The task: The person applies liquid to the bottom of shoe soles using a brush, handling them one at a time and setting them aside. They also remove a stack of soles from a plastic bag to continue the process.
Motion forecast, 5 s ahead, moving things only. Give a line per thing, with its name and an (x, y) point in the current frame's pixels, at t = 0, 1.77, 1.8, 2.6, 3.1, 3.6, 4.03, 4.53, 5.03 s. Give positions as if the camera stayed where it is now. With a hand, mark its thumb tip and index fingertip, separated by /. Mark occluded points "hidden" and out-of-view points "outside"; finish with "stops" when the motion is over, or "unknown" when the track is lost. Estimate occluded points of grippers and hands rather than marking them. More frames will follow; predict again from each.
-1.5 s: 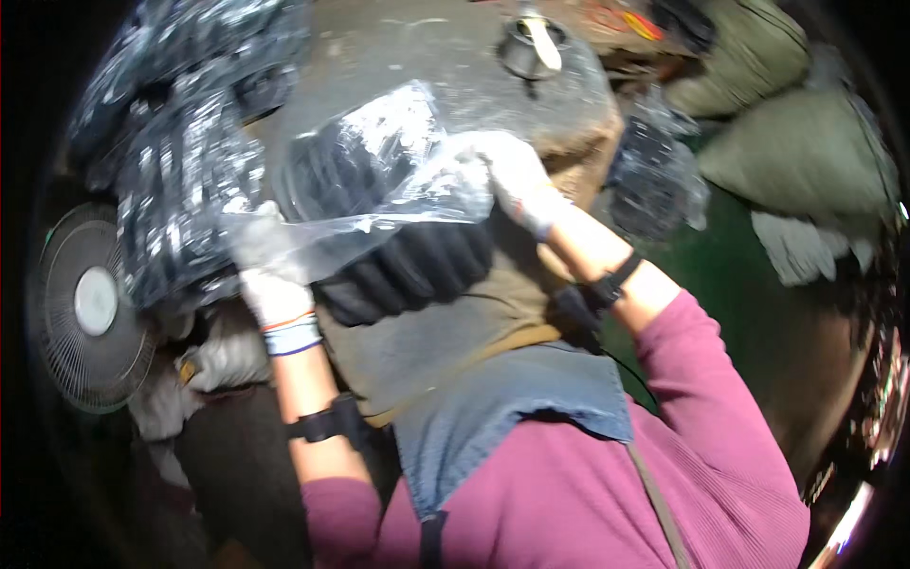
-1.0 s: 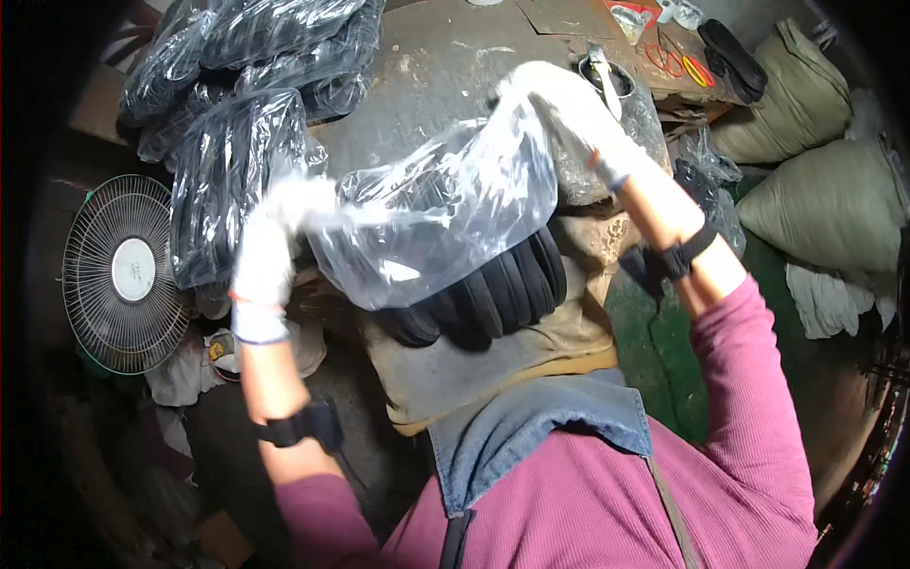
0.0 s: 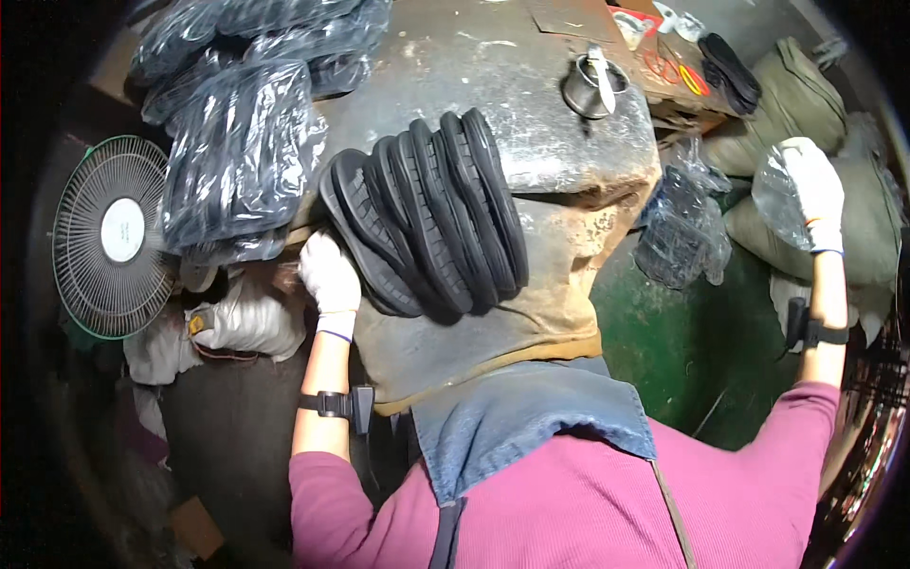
clear plastic bag: (781, 196) (736, 194) stops
brush with pale handle: (601, 78) (601, 78) (601, 78) (601, 78) (601, 78) (605, 87) (610, 71) (672, 78) (549, 55)
black shoe sole: hidden hidden hidden (396, 181) (385, 176) (391, 157) (360, 162) (392, 122) (469, 175)
stack of black shoe soles: (381, 230) (445, 222) (447, 219) (419, 202) stops
stack of black shoe soles: (469, 211) (525, 208) (525, 206) (505, 190) (531, 193) stops
left hand: (337, 243)/(329, 233) (425, 215)/(461, 200) (427, 209)/(462, 197) (398, 168)/(369, 160) (380, 211)/(364, 202) (363, 196)/(350, 180) (331, 193)/(377, 157) (337, 133)/(419, 101) (406, 166)/(491, 167)
right hand: (783, 169)/(782, 156) (521, 210)/(544, 129) (528, 210)/(551, 130) (495, 180)/(511, 133) (642, 89)/(631, 73) (602, 79)/(601, 77) (602, 75)/(603, 77) (671, 78)/(663, 80) (556, 60)/(550, 47)

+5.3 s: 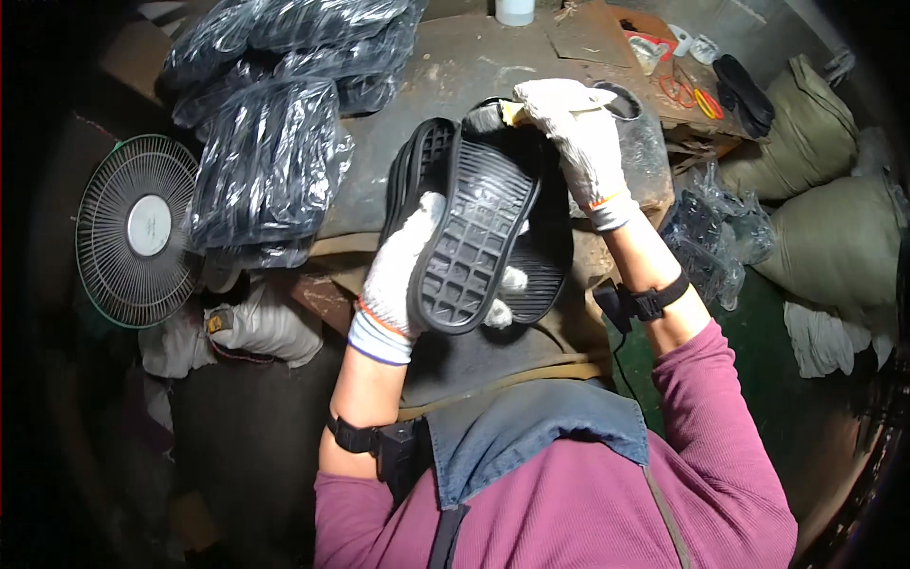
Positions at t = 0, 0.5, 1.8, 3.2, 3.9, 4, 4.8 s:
brush with pale handle: (529, 108) (497, 248) (503, 105) (451, 276) (449, 247) (506, 203) (541, 128)
black shoe sole: (478, 220) (440, 170) (464, 219) (408, 190) (396, 168) (446, 154) hidden
left hand: (422, 196)/(501, 206) (406, 168)/(459, 164) (405, 198)/(488, 197) (370, 211)/(423, 181) (387, 227)/(386, 199) (432, 241)/(439, 214) (258, 508)/(254, 476)
right hand: (533, 111)/(522, 96) (497, 250)/(492, 216) (489, 109)/(486, 93) (455, 296)/(444, 277) (429, 270)/(421, 250) (473, 222)/(465, 201) (554, 122)/(537, 105)

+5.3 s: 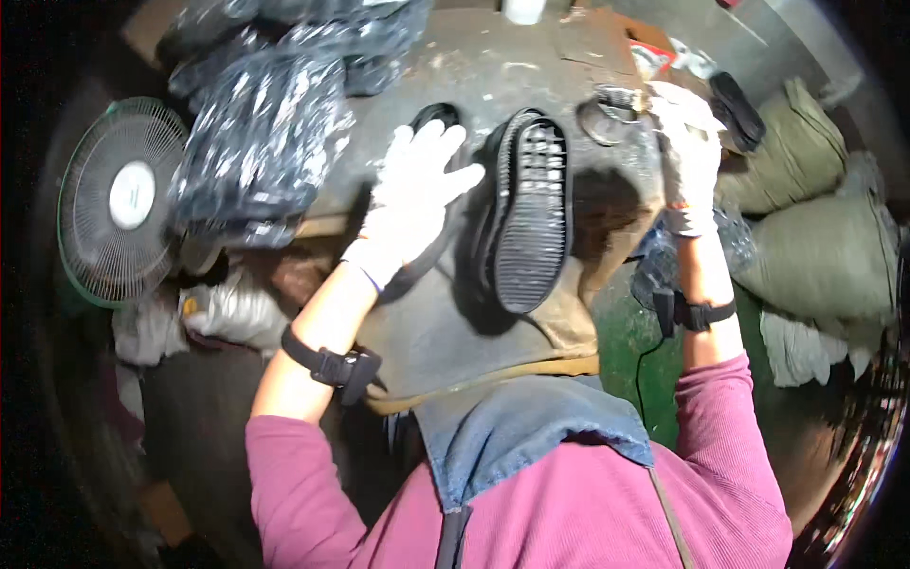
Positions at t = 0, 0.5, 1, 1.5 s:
brush with pale handle: (654, 105) (623, 108) (680, 114) (579, 63)
black shoe sole: (427, 192) (453, 117) (445, 94) (501, 167)
left hand: (448, 185)/(471, 171) (379, 107)/(393, 77) (384, 108)/(481, 91) (440, 151)/(508, 154)
right hand: (658, 116)/(651, 96) (616, 113)/(613, 109) (687, 107)/(681, 103) (596, 73)/(582, 47)

